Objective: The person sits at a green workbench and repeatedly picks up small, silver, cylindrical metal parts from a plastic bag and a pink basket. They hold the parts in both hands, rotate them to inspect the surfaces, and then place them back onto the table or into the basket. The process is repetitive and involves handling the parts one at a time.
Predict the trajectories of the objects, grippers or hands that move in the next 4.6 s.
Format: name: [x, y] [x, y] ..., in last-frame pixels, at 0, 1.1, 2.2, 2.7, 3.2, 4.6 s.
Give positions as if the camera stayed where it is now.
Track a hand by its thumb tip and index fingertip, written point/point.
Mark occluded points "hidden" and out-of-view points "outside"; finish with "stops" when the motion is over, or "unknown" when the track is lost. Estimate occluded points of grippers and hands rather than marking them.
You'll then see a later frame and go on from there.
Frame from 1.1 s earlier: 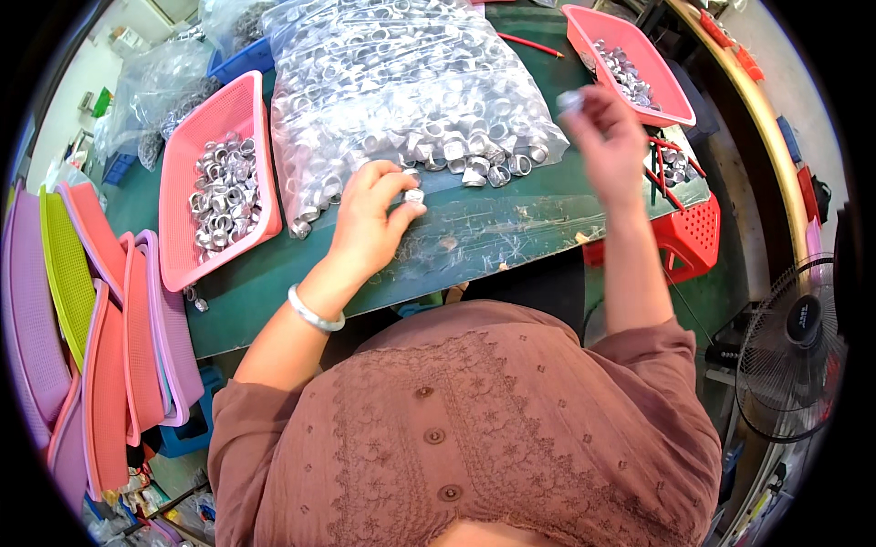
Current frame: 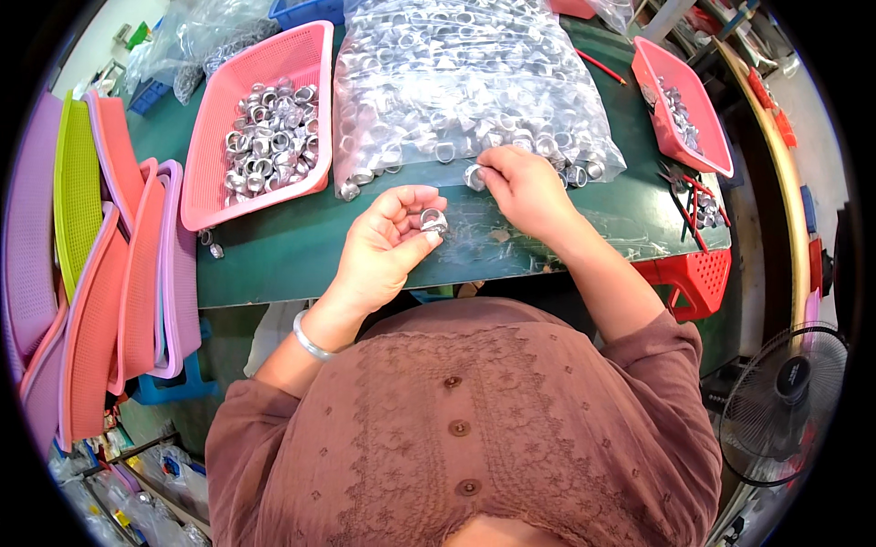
silver metal ring: [433, 222] [370, 184] hidden hidden hidden hidden
silver metal ring: [475, 176] [391, 175] hidden hidden hidden hidden
silver metal ring: [445, 152] [445, 152] [432, 160] [417, 212] [410, 217] [252, 158]
silver metal ring: hidden hidden [458, 181] [456, 195] [453, 212] [276, 149]
left hand: [438, 236]/[435, 195] [384, 193]/[380, 160] [441, 173]/[425, 168] [418, 211]/[415, 209] [404, 218]/[428, 206] [280, 148]/[278, 126]
right hand: [484, 174]/[481, 164] [461, 200]/[453, 184] [459, 190]/[469, 172] [455, 206]/[461, 184] [462, 231]/[452, 183] [425, 182]/[415, 154]

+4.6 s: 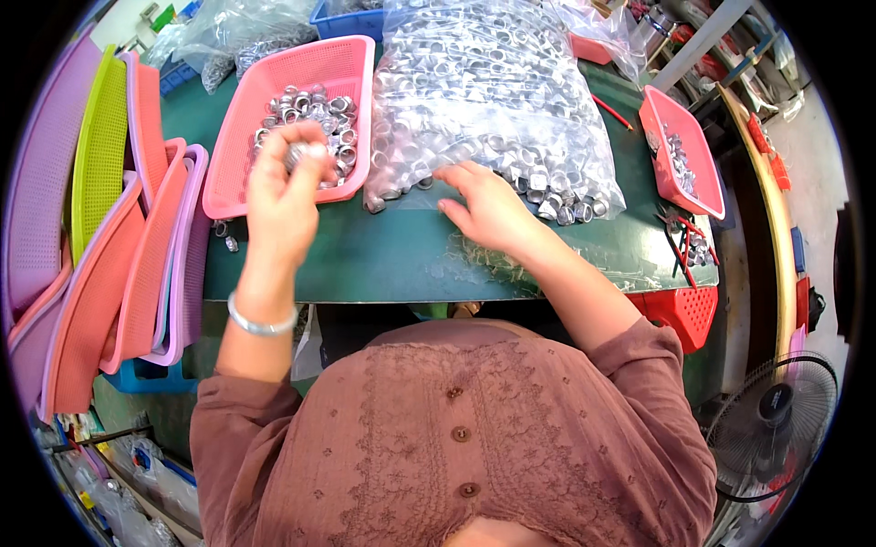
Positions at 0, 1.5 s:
left hand: [322, 152]/[321, 130] [392, 219]/[406, 227]
right hand: [446, 204]/[439, 177] [445, 238]/[432, 199]

